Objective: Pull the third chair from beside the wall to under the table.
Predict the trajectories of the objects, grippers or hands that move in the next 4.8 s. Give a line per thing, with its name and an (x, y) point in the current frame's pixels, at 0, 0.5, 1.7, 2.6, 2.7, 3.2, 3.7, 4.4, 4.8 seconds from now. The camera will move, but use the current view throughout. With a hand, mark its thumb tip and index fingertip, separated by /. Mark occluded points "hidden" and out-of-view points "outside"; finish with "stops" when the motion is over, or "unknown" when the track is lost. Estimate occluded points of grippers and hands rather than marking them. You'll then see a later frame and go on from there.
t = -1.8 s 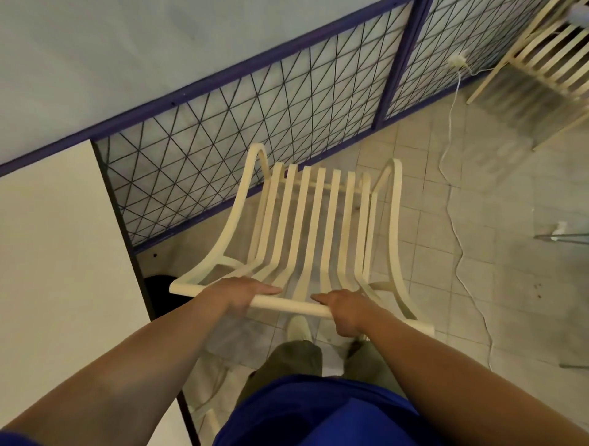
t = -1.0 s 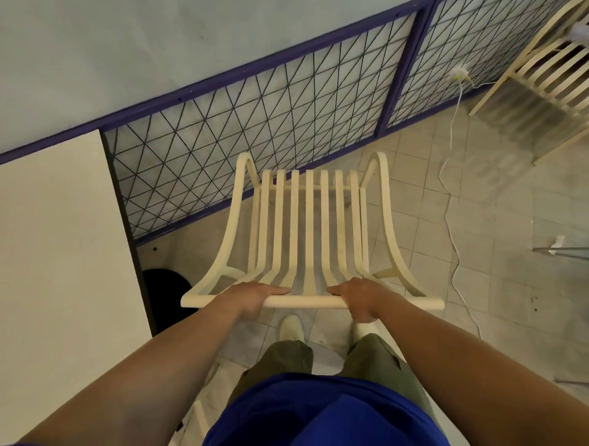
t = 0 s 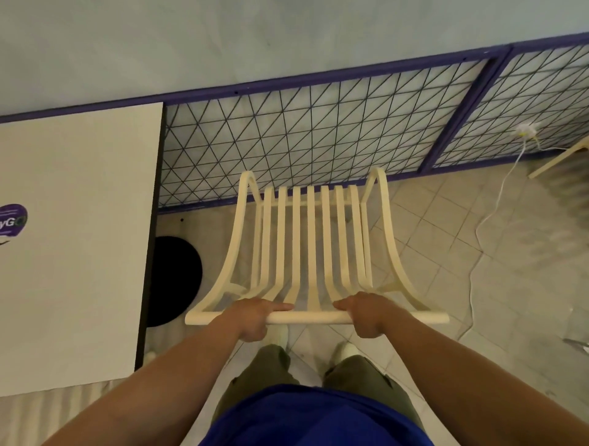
cream slatted armchair: (311, 257) (314, 259) (315, 258) (327, 249) (328, 250) (329, 253) (326, 254) (342, 245) (338, 243)
left hand: (260, 323)/(293, 302) (259, 321)/(291, 300) (264, 326)/(296, 302) (317, 335)/(334, 297) (322, 334)/(336, 297) (323, 332)/(338, 297) (326, 333)/(339, 298) (331, 338)/(339, 297) (357, 332)/(354, 292)
right hand: (358, 326)/(332, 300) (372, 326)/(339, 301) (378, 320)/(347, 297) (416, 279)/(378, 271) (418, 276)/(380, 270) (420, 273)/(390, 264) (422, 273)/(392, 262) (426, 269)/(386, 266) (426, 241)/(389, 249)

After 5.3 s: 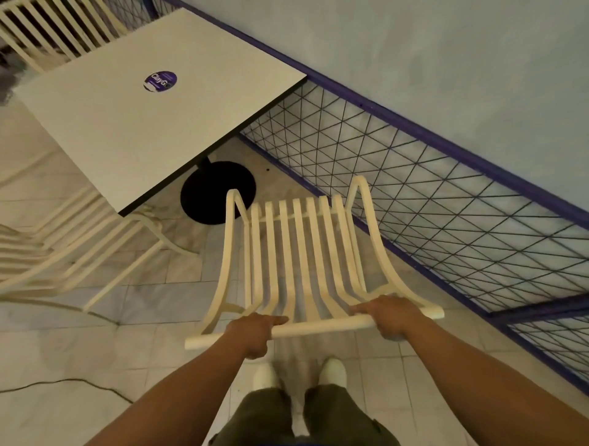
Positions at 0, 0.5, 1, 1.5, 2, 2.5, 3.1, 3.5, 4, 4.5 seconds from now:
cream slatted armchair: (303, 269) (297, 271) (313, 268) (325, 262) (327, 257) (325, 259) (353, 233) (359, 226) (355, 229) (359, 216)
left hand: (262, 345)/(287, 313) (257, 343)/(285, 316) (263, 347)/(290, 316) (305, 350)/(322, 314) (327, 342)/(336, 305) (326, 345)/(335, 306) (367, 312)/(369, 277) (382, 299)/(377, 267) (381, 298)/(376, 268) (377, 288)/(374, 259)
right hand: (383, 327)/(348, 307) (382, 330)/(361, 312) (387, 328)/(359, 312) (415, 290)/(381, 283) (424, 268)/(390, 266) (418, 270)/(388, 268) (437, 229)/(413, 235) (445, 219)/(417, 224) (444, 221)/(415, 222) (444, 208)/(412, 213)

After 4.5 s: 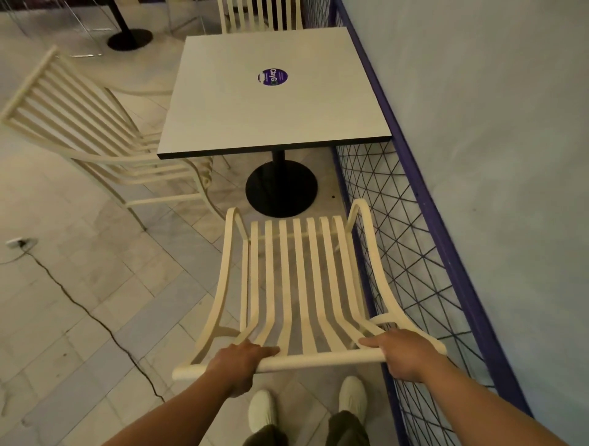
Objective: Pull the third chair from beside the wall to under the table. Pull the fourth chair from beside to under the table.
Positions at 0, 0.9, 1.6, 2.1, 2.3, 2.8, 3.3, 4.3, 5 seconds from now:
cream slatted armchair: (302, 292) (304, 267) (304, 257) (305, 269) (306, 270) (309, 267) (306, 253) (307, 249) (312, 245)
left hand: (252, 369)/(279, 342) (264, 315)/(286, 292) (265, 304)/(287, 282) (264, 321)/(291, 297) (267, 324)/(291, 299) (274, 316)/(298, 292) (269, 290)/(294, 269) (272, 286)/(294, 266) (300, 286)/(293, 258)
right hand: (392, 360)/(357, 334) (387, 300)/(358, 283) (390, 289)/(361, 274) (396, 305)/(365, 286) (397, 311)/(366, 289) (401, 301)/(370, 282) (392, 278)/(364, 264) (393, 272)/(365, 259) (343, 280)/(344, 255)

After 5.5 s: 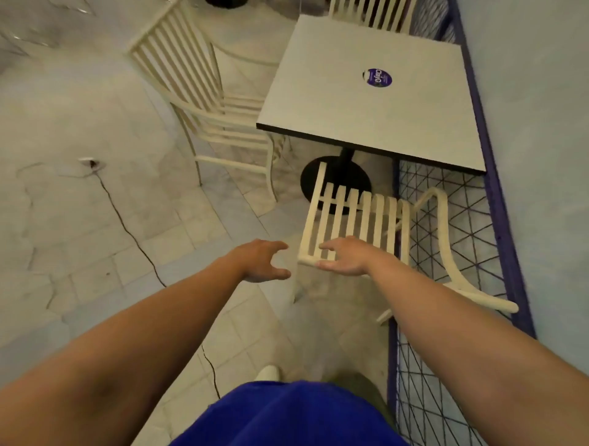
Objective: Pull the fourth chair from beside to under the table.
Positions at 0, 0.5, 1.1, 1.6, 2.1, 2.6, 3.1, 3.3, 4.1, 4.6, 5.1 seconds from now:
cream slatted armchair: (219, 110) (219, 110) (219, 110) (219, 110) (219, 110) (219, 110) (219, 110) (226, 103) (230, 111) (233, 113) (242, 114)
left hand: (290, 271)/(285, 241) (211, 234)/(201, 216) (165, 156)/(157, 155) (103, 107)/(103, 108) (117, 51)/(125, 53) (155, 5)/(165, 12) (157, 12)/(174, 25) (158, 13)/(177, 25) (175, 23)/(181, 33) (181, 25)/(187, 38) (192, 26)/(197, 39)
right hand: (315, 263)/(320, 243) (226, 220)/(234, 204) (178, 151)/(187, 145) (121, 103)/(137, 104) (146, 60)/(166, 70) (162, 20)/(181, 43) (150, 15)/(169, 48) (148, 32)/(167, 50) (150, 55)/(166, 60) (154, 59)/(168, 64) (165, 58)/(177, 62)

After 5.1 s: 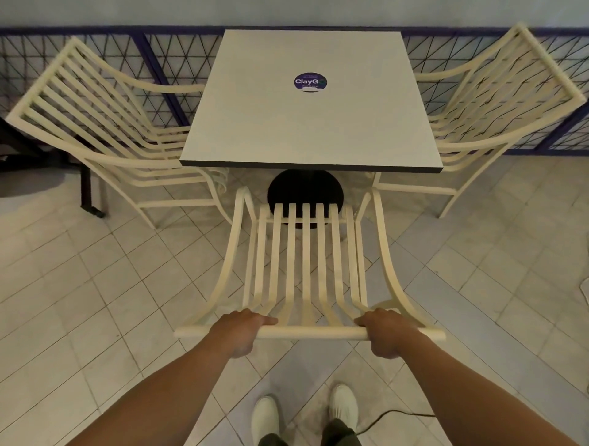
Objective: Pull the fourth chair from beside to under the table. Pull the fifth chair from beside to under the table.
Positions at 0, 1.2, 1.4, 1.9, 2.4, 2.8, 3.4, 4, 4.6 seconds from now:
cream slatted armchair: (306, 270) (305, 252) (306, 249) (307, 254) (309, 247) (309, 247) (309, 246) (303, 219) (303, 219)
left hand: (245, 335)/(277, 314) (238, 302)/(276, 286) (239, 297)/(278, 282) (243, 303)/(280, 286) (248, 292)/(285, 277) (251, 293)/(283, 275) (264, 302)/(276, 273) (277, 343)/(278, 316) (210, 436)/(203, 403)
right hand: (373, 341)/(355, 326) (373, 308)/(349, 291) (374, 304)/(349, 289) (380, 310)/(353, 296) (382, 299)/(357, 287) (381, 301)/(355, 284) (368, 300)/(356, 276) (322, 336)/(317, 314) (229, 408)/(235, 367)

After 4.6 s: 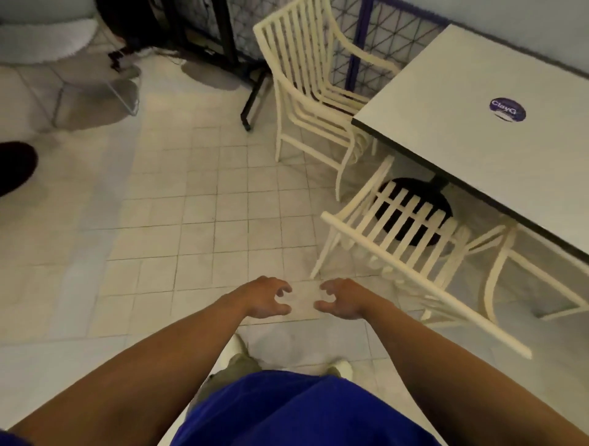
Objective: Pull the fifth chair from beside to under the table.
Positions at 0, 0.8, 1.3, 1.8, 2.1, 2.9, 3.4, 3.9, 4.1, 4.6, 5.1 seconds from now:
cream slatted armchair: (318, 97) (318, 97) (318, 97) (318, 97) (318, 97) (318, 97) (318, 97) (318, 97) (318, 97) (326, 84) (329, 92)
left hand: (292, 310)/(291, 289) (101, 261)/(106, 252) (92, 153)/(97, 149) (114, 89)/(124, 87) (109, 61)/(122, 61) (192, 17)/(205, 22) (226, 11)/(240, 19) (255, 1)/(269, 8) outside outside/(308, 6) (310, 2)/(309, 20)
right hand: (313, 303)/(322, 285) (119, 231)/(139, 219) (120, 141)/(139, 140) (137, 89)/(157, 93) (134, 60)/(154, 65) (201, 21)/(218, 35) (224, 20)/(237, 36) outside/(261, 3) outside (279, 5)/(294, 10) (279, 24)/(297, 25)

